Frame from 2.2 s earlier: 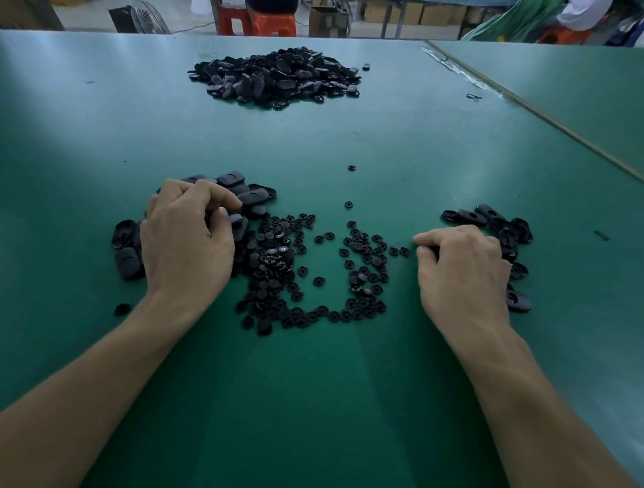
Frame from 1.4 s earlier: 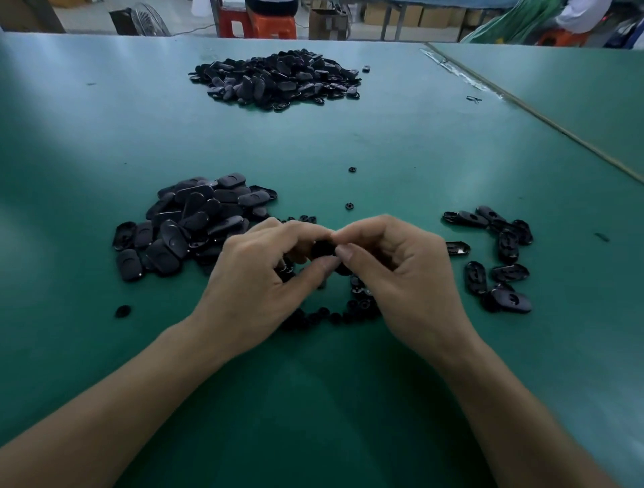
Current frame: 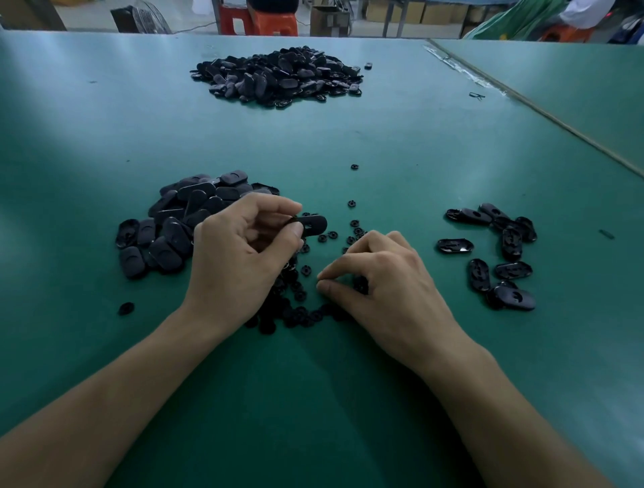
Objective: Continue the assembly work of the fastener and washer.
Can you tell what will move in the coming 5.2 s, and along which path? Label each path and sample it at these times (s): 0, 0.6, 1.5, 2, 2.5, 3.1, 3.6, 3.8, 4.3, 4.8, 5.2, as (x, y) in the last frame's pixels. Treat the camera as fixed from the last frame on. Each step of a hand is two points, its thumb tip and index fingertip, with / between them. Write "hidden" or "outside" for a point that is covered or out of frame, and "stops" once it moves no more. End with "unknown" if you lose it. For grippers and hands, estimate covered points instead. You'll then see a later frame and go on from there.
black oval plastic fastener: (308, 225) (311, 231) (320, 247) (313, 249) (317, 246) (320, 243) (322, 248) (321, 249) (313, 237) (223, 210) hidden
left hand: (299, 222)/(301, 207) (306, 231)/(306, 218) (320, 255)/(326, 236) (321, 255)/(322, 238) (324, 251)/(322, 235) (323, 254)/(329, 227) (326, 259)/(330, 233) (325, 260)/(328, 237) (309, 235)/(312, 218) (236, 197)/(239, 192) (231, 195)/(234, 190)
right hand: (317, 280)/(317, 273) (353, 238)/(341, 217) (333, 250)/(332, 247) (327, 257)/(318, 247) (328, 256)/(320, 240) (332, 254)/(328, 242) (331, 255)/(328, 252) (330, 257)/(325, 251) (346, 246)/(333, 221) (396, 247)/(378, 230) (411, 249)/(399, 229)

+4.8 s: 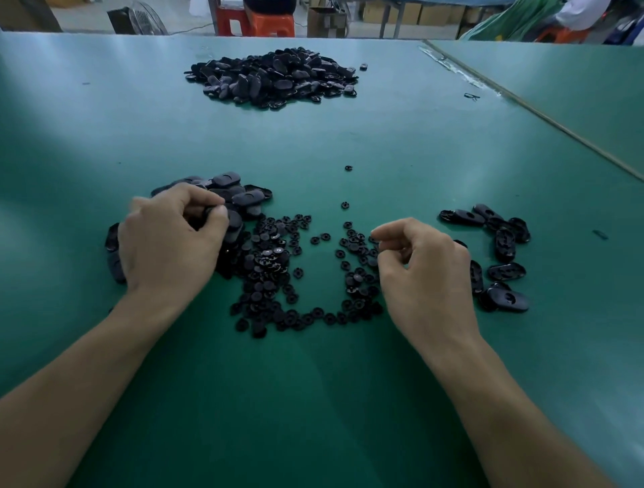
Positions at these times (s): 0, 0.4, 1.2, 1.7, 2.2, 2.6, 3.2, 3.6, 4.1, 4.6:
black oval plastic fastener: (461, 244) hidden hidden (342, 255) (307, 233) (302, 227) (305, 234) (306, 239) (307, 247) (305, 253)
small black round washer: (345, 266) (345, 266) (345, 266) (344, 264) (344, 263) (343, 262) (337, 259) (341, 242) hidden hidden
left hand: (227, 199)/(230, 195) (222, 197)/(225, 192) (267, 226)/(267, 226) (332, 257)/(322, 235) (300, 229)/(299, 221) (299, 234)/(303, 207) (298, 231)/(306, 212) (300, 240)/(312, 219) (306, 251)/(315, 231) (311, 256)/(321, 238)
right hand: (388, 248)/(370, 232) (404, 251)/(392, 230) (436, 252)/(408, 227) (360, 228)/(348, 214) (341, 248)/(339, 223) (350, 257)/(346, 252) (340, 254)/(335, 255) (347, 233)/(342, 244) (330, 250)/(324, 243) (323, 259)/(316, 254)

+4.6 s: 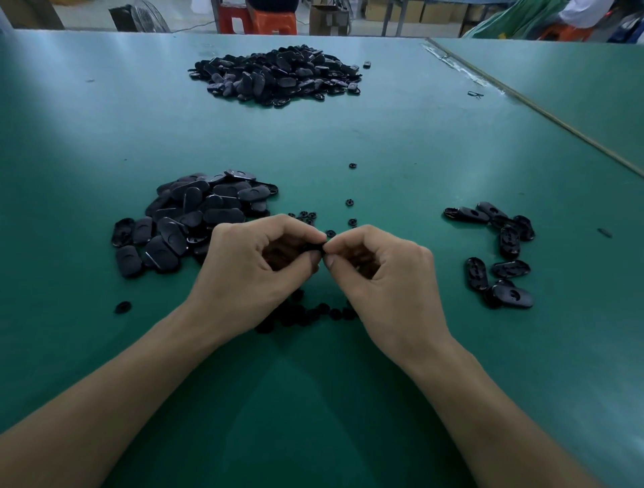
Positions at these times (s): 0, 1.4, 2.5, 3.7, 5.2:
right hand: (328, 256)/(322, 250) (330, 255)/(317, 240) (327, 253)/(328, 250) (333, 246)/(321, 235) (338, 257)/(342, 257)

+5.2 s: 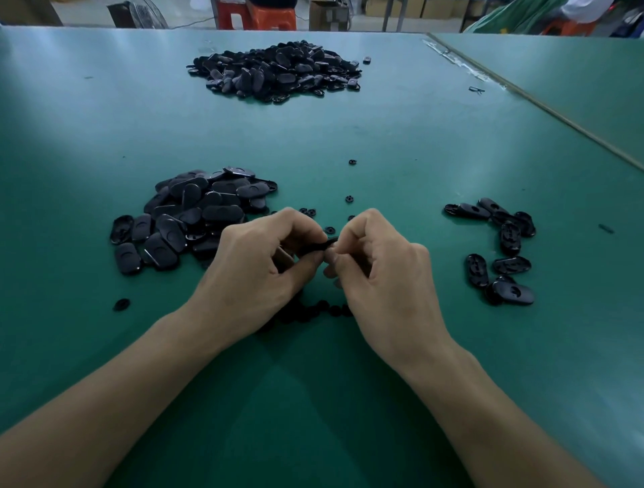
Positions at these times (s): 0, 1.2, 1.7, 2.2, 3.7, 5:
black oval plastic fastener: (317, 247) (320, 246) (320, 250) (319, 249) (246, 206) hidden
left hand: (321, 250)/(320, 236) (323, 253)/(324, 230) (321, 259)/(316, 240) (320, 260)/(313, 244) (260, 196)/(258, 189) (287, 231)/(286, 230)
right hand: (337, 253)/(341, 253) (326, 253)/(326, 251) (328, 256)/(322, 252) (328, 257)/(322, 250) (401, 236)/(416, 197) (445, 254)/(413, 220)

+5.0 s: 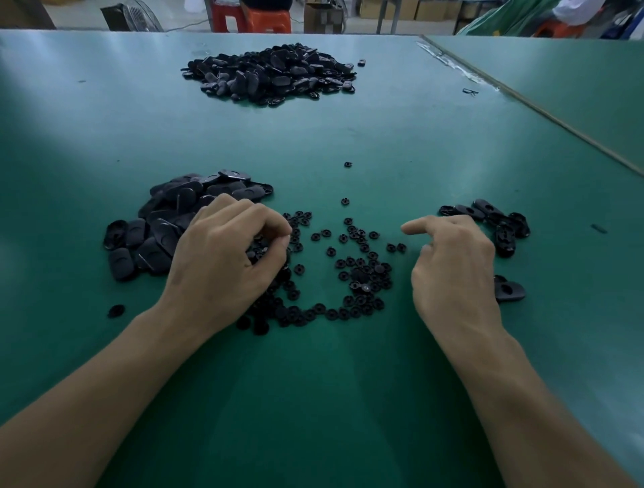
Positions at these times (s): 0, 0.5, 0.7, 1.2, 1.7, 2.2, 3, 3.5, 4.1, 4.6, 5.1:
black oval plastic fastener: hidden hidden (334, 264) (316, 237) (307, 228) (300, 221) (294, 236) (295, 228) (299, 232) (289, 231) (294, 227)
left hand: (283, 235)/(282, 234) (345, 265)/(328, 231) unknown
right hand: (441, 256)/(409, 222) (339, 238)/(360, 208) (319, 251)/(341, 219) (341, 243)/(340, 222) (353, 245)/(352, 249) (352, 244)/(359, 258) (355, 225)/(351, 241) (345, 239)/(337, 235) (329, 249)/(322, 246) (322, 250)/(317, 247) (321, 250)/(313, 246)

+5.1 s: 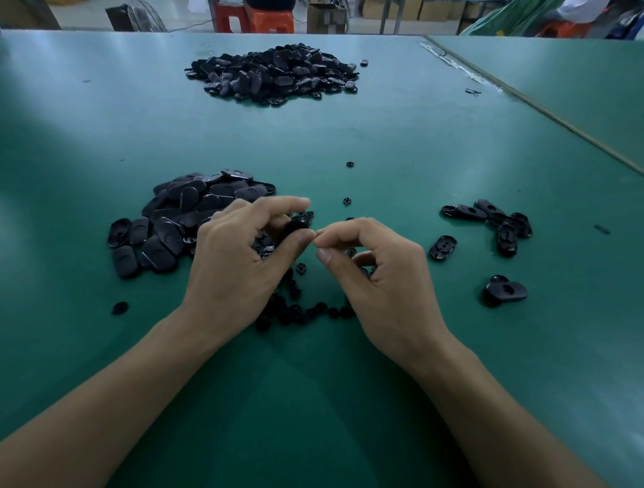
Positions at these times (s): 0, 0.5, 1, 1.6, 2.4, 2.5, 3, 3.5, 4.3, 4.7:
black oval plastic fastener: (296, 225) (310, 228) (308, 233) (300, 238) (321, 227) (322, 229) (319, 234) (318, 239) (312, 236) (318, 240)
left hand: (313, 231)/(310, 201) (311, 233)/(298, 217) (311, 235)/(311, 215) (313, 228)/(301, 218) (318, 234)/(300, 229) (319, 235)/(303, 229) (315, 241)/(320, 222) (318, 245)/(323, 226) (319, 243)/(318, 226) (314, 243)/(314, 230)
right hand: (322, 248)/(314, 244) (326, 246)/(318, 240) (328, 239)/(326, 237) (324, 245)/(321, 244) (326, 240)/(326, 233) (330, 236)/(329, 232) (324, 245)/(320, 240) (329, 246)/(321, 243) (331, 252)/(320, 247) (327, 246)/(322, 222)

